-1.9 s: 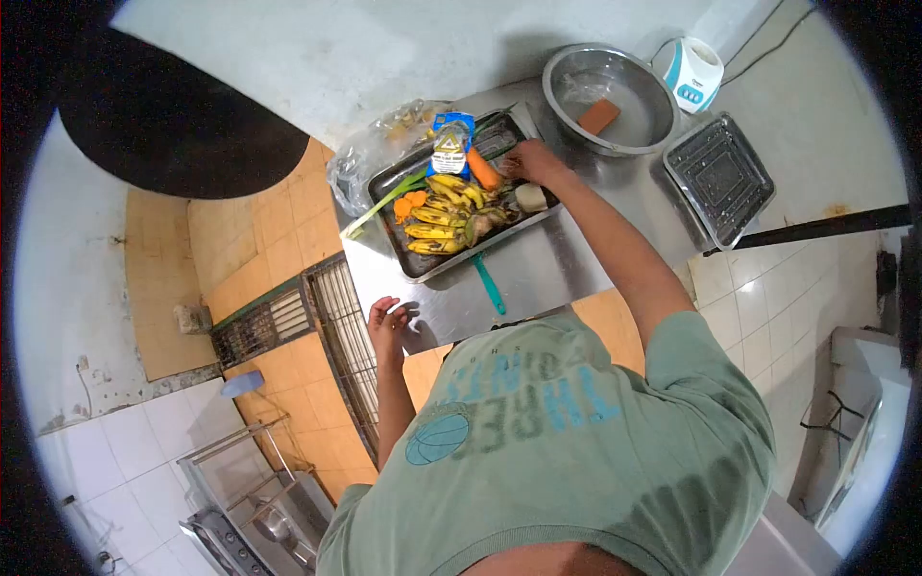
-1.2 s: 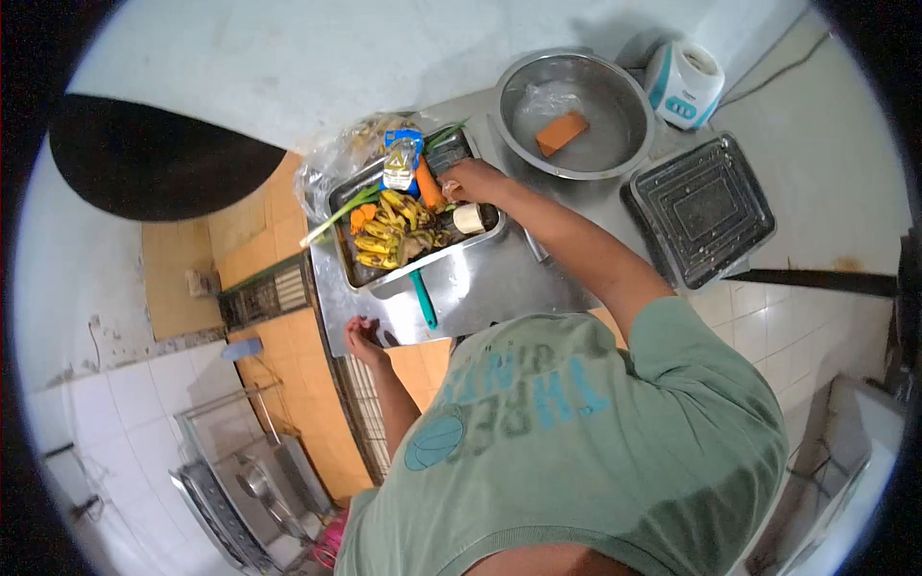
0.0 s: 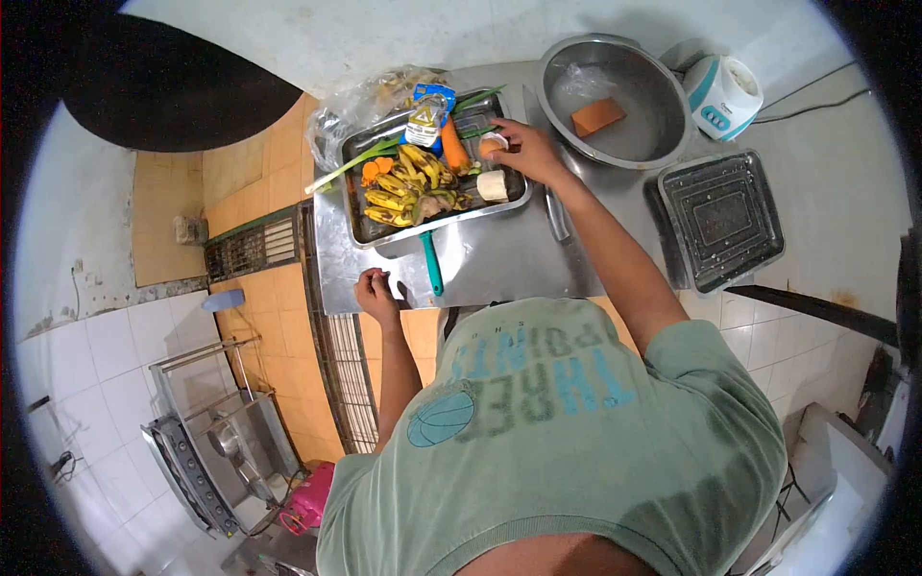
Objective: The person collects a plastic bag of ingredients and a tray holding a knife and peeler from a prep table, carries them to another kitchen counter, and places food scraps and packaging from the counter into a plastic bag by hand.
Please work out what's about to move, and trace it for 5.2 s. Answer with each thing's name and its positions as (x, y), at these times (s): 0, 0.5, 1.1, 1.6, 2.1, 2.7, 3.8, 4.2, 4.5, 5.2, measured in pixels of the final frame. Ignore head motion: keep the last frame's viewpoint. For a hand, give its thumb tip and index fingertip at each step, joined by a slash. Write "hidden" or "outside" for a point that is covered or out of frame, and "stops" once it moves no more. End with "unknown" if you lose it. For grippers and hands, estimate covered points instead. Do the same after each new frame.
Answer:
brown eggshell: (493, 147) (503, 154) (549, 247) (608, 213) (574, 200) hidden hidden hidden hidden hidden
plastic bag of food scraps: (366, 111) (366, 111) (373, 91) (311, 51) (570, 206) (638, 236) (577, 216) stops
left hand: (376, 274)/(381, 271) (353, 268)/(363, 267) (330, 55)/(334, 47) outside (575, 95)/(584, 115) (641, 210)/(635, 200) (372, 275)/(377, 257) (329, 251)/(331, 229) (313, 219)/(315, 210) (429, 218)/(437, 205)
right hand: (491, 156)/(492, 121) (496, 161)/(516, 129) (540, 254)/(572, 233) (600, 219)/(625, 196) (584, 226)/(581, 187) (634, 243)/(639, 231) (475, 161)/(469, 154) (487, 156)/(487, 149) (470, 143)/(477, 141) (583, 248)/(588, 240)

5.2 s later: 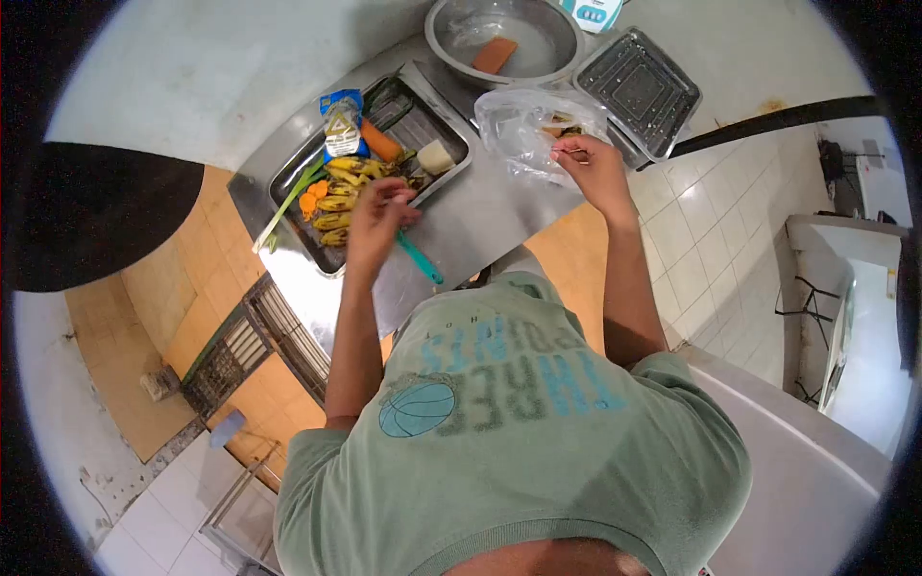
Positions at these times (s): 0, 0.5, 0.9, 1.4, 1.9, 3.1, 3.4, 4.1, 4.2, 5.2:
plastic bag of food scraps: (540, 132) (549, 137) (582, 125) (572, 139) (567, 137) (585, 157) (579, 167) (562, 166) stops
steel tray with crumbs: (638, 94) (638, 94) (638, 94) (638, 94) (638, 94) (638, 94) (638, 94) (638, 92) (637, 89) (678, 150)
steel chef's knife: (481, 126) (481, 126) (481, 126) (481, 126) (481, 126) (481, 126) (481, 126) (481, 126) (481, 126) (445, 109)
teal peeler: (421, 259) (421, 259) (421, 259) (421, 259) (421, 259) (421, 259) (421, 259) (504, 198) (501, 170) (458, 200)
left hand: (403, 199)/(403, 184) (495, 150)/(490, 146) (542, 139)/(517, 128) (561, 145)/(538, 136) (565, 133)/(546, 119) (591, 180)/(597, 180) (489, 186)/(472, 189) (522, 207)/(504, 208) (519, 184)/(502, 185) (520, 210)/(494, 199)
right hand: (558, 153)/(558, 145) (570, 133)/(567, 120) (624, 70)/(617, 69) (588, 28)/(590, 26) (637, 107)/(633, 100) (648, 248)/(646, 216) (681, 237)/(672, 229) (664, 122)/(674, 119) (660, 128)/(665, 122) (700, 193)/(702, 185)

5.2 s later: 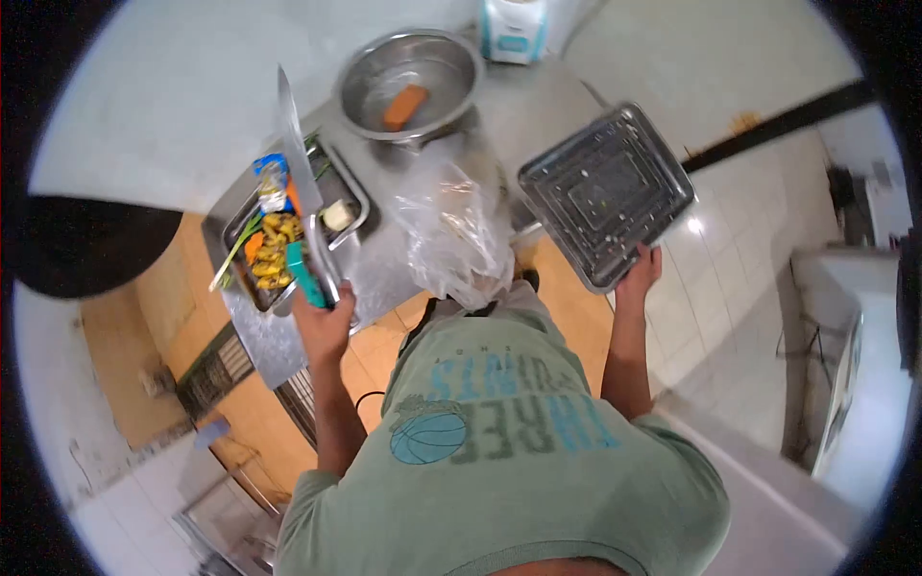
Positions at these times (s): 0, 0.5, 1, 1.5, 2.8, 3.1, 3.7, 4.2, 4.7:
plastic bag of food scraps: (457, 219) (457, 219) (457, 219) (457, 219) (479, 241) (487, 282) (494, 137) (633, 93) (747, 65)
steel tray with crumbs: (606, 194) (604, 194) (651, 220) (628, 230) (638, 218) (636, 215) (643, 174) (763, 162) (827, 225)
steel chef's knife: (304, 187) (622, 168) (665, 221) (655, 227) stops
teal peeler: (304, 274) (599, 218) (625, 235) (655, 205) stops
left hand: (347, 285)/(329, 274) (594, 234)/(582, 202) (646, 252)/(641, 225) (553, 271)/(536, 258) (478, 220)/(489, 214) (505, 268)/(505, 271) (518, 105)/(514, 107) (663, 46)/(659, 53) (765, 45)/(761, 46)
right hand: (639, 245)/(644, 235) (654, 245)/(660, 230) (692, 266)/(693, 250) (681, 264)/(682, 251) (669, 263)/(679, 255) (665, 263)/(675, 253) (671, 228)/(682, 227) (779, 202)/(784, 203) (832, 260)/(836, 267)

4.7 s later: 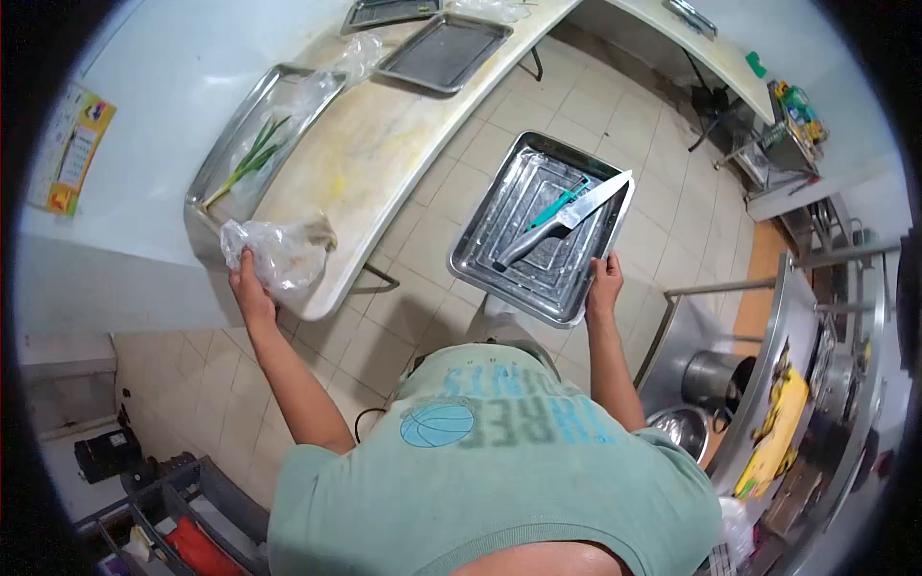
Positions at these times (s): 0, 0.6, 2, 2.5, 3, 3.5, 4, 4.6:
plastic bag of food scraps: (281, 256) (318, 172) (315, 216) stops
steel tray with crumbs: (543, 228) (481, 63) (458, 65) stops
steel chef's knife: (568, 217) (568, 217) (455, 77) (427, 101) (412, 132) (402, 134) (412, 103) (407, 106)
teal peeler: (559, 203) (559, 203) (449, 68) (438, 88) (423, 116) (410, 113) (407, 78) (400, 79)
steel tray with green scrap: (392, 10) (392, 10) (419, 6) (448, 3) (433, 24) (440, 2) (435, 8) (444, 17)
left hand: (247, 252)/(248, 244) (310, 143)/(279, 145) (439, 56)/(437, 51) (432, 73)/(423, 66) (436, 108)/(423, 110) (429, 120)/(418, 121) (441, 82)/(425, 96) (441, 79)/(432, 90)
right hand: (594, 263)/(601, 246) (524, 70)/(523, 66) (461, 2)/(464, 4) outside (488, 2)/outside outside outside outside

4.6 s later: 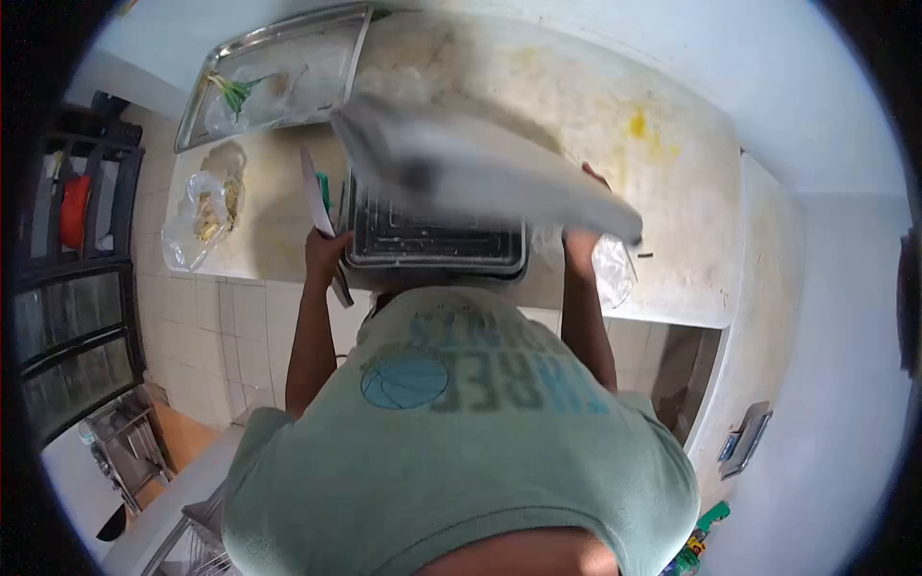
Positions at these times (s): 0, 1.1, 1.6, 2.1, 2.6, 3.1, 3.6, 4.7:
steel tray with crumbs: (436, 233) (476, 211) hidden hidden hidden hidden hidden hidden
steel chef's knife: (320, 213) (229, 279) (313, 215) (396, 184) (456, 192) (454, 196) (453, 203) (453, 203)
teal peeler: (324, 192) (187, 249) (308, 200) (403, 193) (492, 194) (443, 190) stops
steel tray with green scrap: (483, 166) (324, 194) (429, 203) stops
left hand: (350, 236)/(337, 232) (230, 248)/(213, 254) (342, 218)/(327, 216) (383, 208)/(377, 200) (441, 200)/(454, 181) (382, 201)/(378, 187) (233, 244)/(212, 262) (276, 131)/(265, 113)
right hand: (592, 187)/(588, 181) (521, 216)/(530, 223) (567, 229)/(569, 224) (534, 226)/(534, 219) (535, 238)/(531, 233) (511, 224)/(525, 222) (500, 248)/(513, 254) (528, 193)/(527, 185)

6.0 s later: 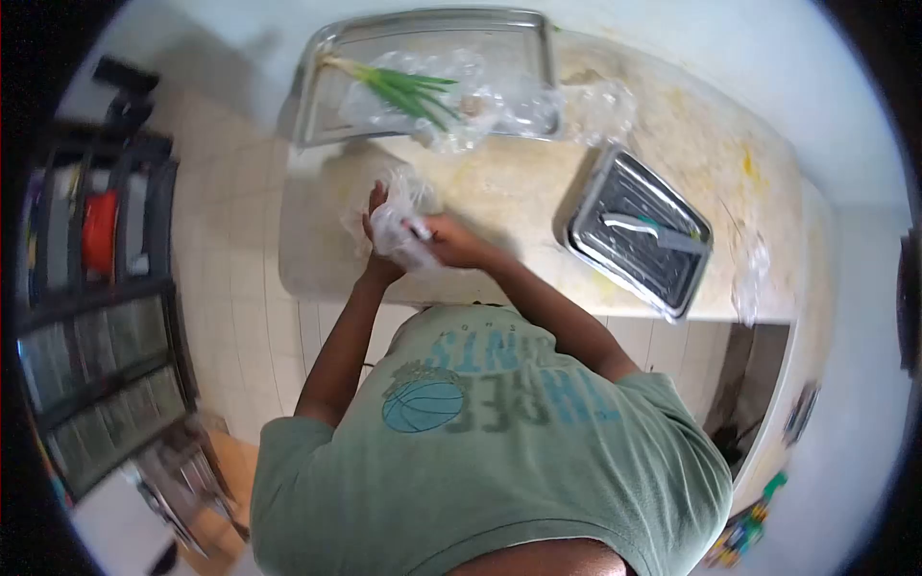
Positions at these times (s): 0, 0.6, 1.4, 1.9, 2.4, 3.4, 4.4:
plastic bag of food scraps: (396, 219) (467, 236) (513, 277) (589, 281) (620, 298) (573, 295) (600, 334)
crumpled whitish plastic wrapper: (751, 276) (751, 276) (797, 273) (776, 271) stops
small clear plastic wrapper: (745, 243) (745, 243) (745, 243) (727, 246) (715, 241) (572, 253) hidden
left hand: (421, 233)/(384, 193) (452, 230)/(459, 216) (515, 282)/(485, 276) (596, 306)/(554, 288) (608, 332)/(607, 324) (559, 354)/(551, 344) (585, 360)/(577, 348)
right hand: (408, 246)/(401, 237) (662, 309)/(662, 303) (799, 291)/(802, 288) (723, 259)/(727, 251) (727, 255)/(729, 241) (555, 319)/(547, 309) (698, 277)/(679, 270)

